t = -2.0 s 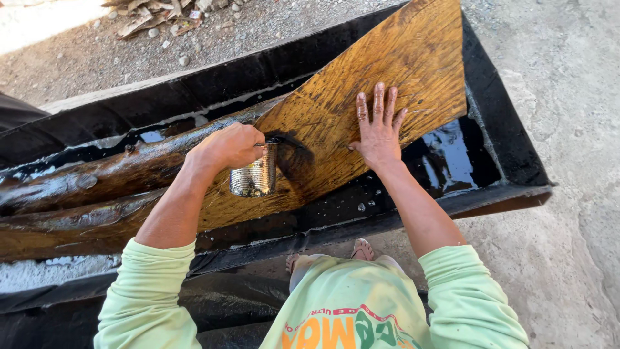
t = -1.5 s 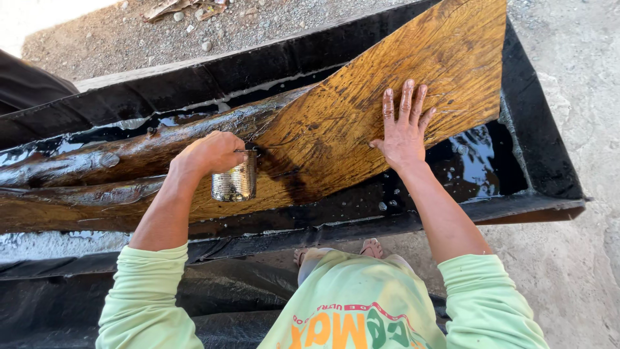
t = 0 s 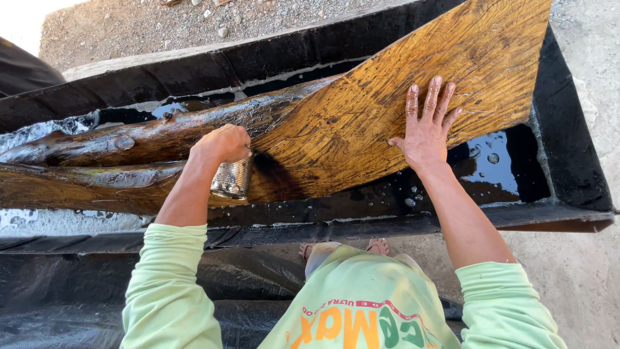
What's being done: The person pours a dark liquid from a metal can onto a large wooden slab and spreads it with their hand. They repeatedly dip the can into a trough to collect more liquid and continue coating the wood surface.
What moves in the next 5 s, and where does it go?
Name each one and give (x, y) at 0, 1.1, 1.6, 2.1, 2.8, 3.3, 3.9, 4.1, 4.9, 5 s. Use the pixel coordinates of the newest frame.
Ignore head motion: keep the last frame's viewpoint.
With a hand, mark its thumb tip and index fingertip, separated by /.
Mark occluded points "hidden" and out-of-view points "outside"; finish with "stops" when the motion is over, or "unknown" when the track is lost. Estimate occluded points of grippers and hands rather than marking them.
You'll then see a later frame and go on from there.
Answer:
ribbed metal can: (232, 175) (387, 189) (398, 182) (394, 182) (356, 180) (324, 179) (225, 186) (202, 194) (167, 195) (168, 194)
left hand: (248, 153)/(245, 151) (428, 201)/(432, 193) (467, 174)/(471, 158) (466, 176)/(472, 164) (407, 201)/(411, 198) (319, 183)/(323, 179) (225, 185)/(223, 185) (202, 191)/(199, 191) (169, 192)/(166, 192) (170, 191)/(167, 190)
right hand: (386, 141)/(413, 83) (390, 140)/(413, 80) (391, 138)/(413, 80) (392, 138)/(414, 81) (392, 136)/(416, 78) (362, 149)/(375, 100) (280, 180)/(256, 159) (258, 186)/(233, 169) (224, 172)/(199, 150) (222, 173)/(200, 147)

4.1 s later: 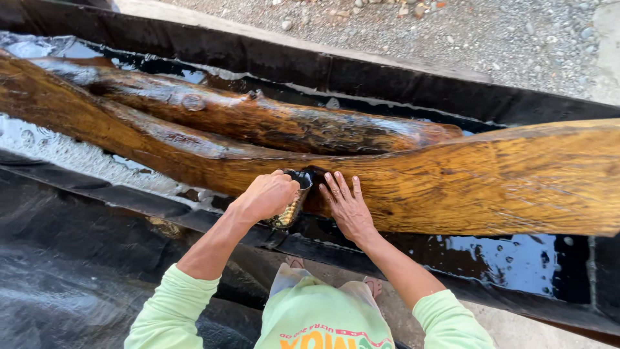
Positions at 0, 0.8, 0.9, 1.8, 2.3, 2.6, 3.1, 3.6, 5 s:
ribbed metal can: (292, 199) (248, 185) (248, 183) (260, 183) (264, 183) (265, 186) (264, 191) (258, 195) (264, 191)
left hand: (293, 196)/(288, 195) (252, 183)/(247, 181) (253, 182)/(248, 179) (264, 169)/(266, 170) (268, 166)/(269, 171) (267, 167)/(269, 169) (268, 170)/(271, 168) (272, 163)/(275, 155) (274, 168)/(272, 159)
right hand: (337, 206)/(321, 182) (303, 179)/(291, 150) (299, 179)/(293, 147) (295, 179)/(293, 146) (291, 178)/(289, 143) (291, 178)/(289, 143) (292, 180)/(290, 145) (294, 169)/(289, 144) (289, 180)/(289, 147)

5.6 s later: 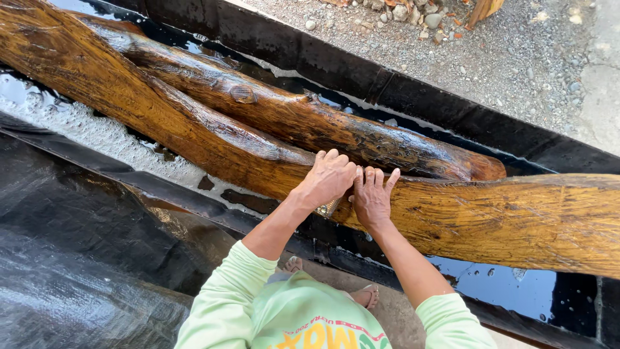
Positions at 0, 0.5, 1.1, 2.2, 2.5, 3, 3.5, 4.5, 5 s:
ribbed metal can: (329, 204) (329, 203) (328, 205) (287, 196) (287, 201) (277, 198) (224, 187) (232, 196) (185, 173)
left hand: (350, 175)/(348, 174) (350, 174)/(347, 175) (352, 180)/(346, 179) (273, 177)/(266, 180) (278, 198)/(265, 188) (272, 194)/(262, 183) (217, 190)/(212, 179) (230, 209)/(221, 197) (184, 185)/(174, 173)

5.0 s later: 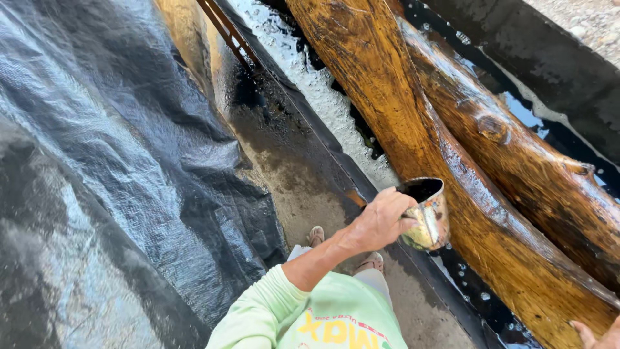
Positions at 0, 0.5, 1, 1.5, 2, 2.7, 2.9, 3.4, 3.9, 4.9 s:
ribbed metal can: (423, 213) (339, 118) (325, 96) (325, 98) (324, 88) (302, 66) (311, 67) (309, 10) outside (333, 42)
left hand: (415, 224)/(412, 207) (338, 130)/(337, 120) (329, 83)/(325, 75) (330, 84)/(334, 80) (325, 76)/(325, 75) (299, 58)/(304, 58) (312, 51)/(314, 53) outside outside (356, 22)/(355, 22)

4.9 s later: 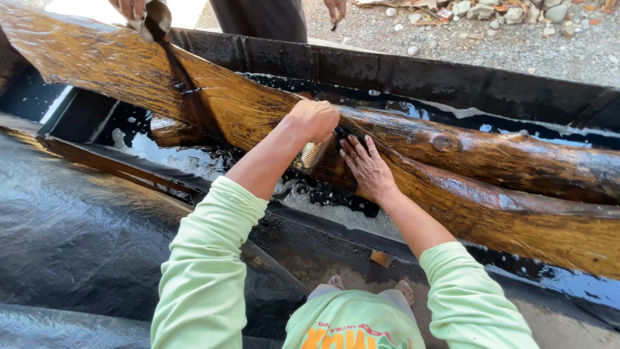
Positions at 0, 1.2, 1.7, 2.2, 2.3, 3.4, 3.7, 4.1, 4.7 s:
ribbed metal can: (313, 150) (350, 172) (379, 187) (379, 192) (356, 185) (283, 185) (280, 185) (277, 183) (247, 174)
left hand: (326, 128)/(323, 128) (368, 154)/(368, 150) (401, 168)/(397, 165) (402, 176)/(403, 170) (376, 166)/(376, 159) (284, 170)/(284, 174) (282, 168)/(283, 173) (272, 164)/(267, 162) (241, 156)/(241, 157)
right hand: (357, 167)/(340, 144) (414, 206)/(401, 178) (430, 209)/(411, 182) (427, 213)/(412, 186) (420, 213)/(403, 187) (411, 210)/(419, 170) stops

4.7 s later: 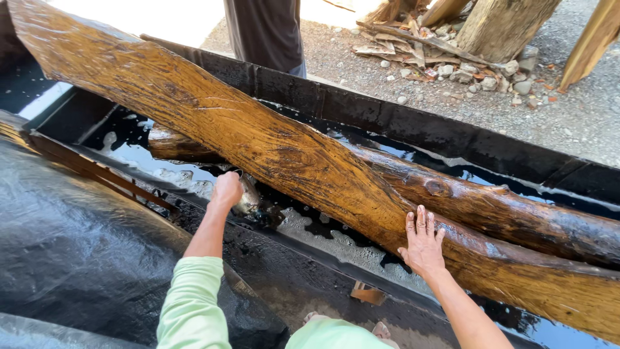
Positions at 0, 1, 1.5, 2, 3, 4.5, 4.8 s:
ribbed metal can: (246, 197) (264, 153) (295, 160) (341, 186) (379, 224) (500, 211) (499, 217)
left hand: (244, 178)/(242, 179) (281, 135)/(273, 137) (314, 143)/(306, 141) (359, 169)/(348, 171) (401, 209)/(393, 208) (520, 204)/(519, 198) (526, 203)/(514, 202)
right hand: (399, 248)/(411, 212) (396, 248)/(409, 210) (397, 249)/(409, 210) (397, 250)/(411, 210) (408, 251)/(414, 213) (455, 286)/(481, 252) (454, 287)/(480, 253)

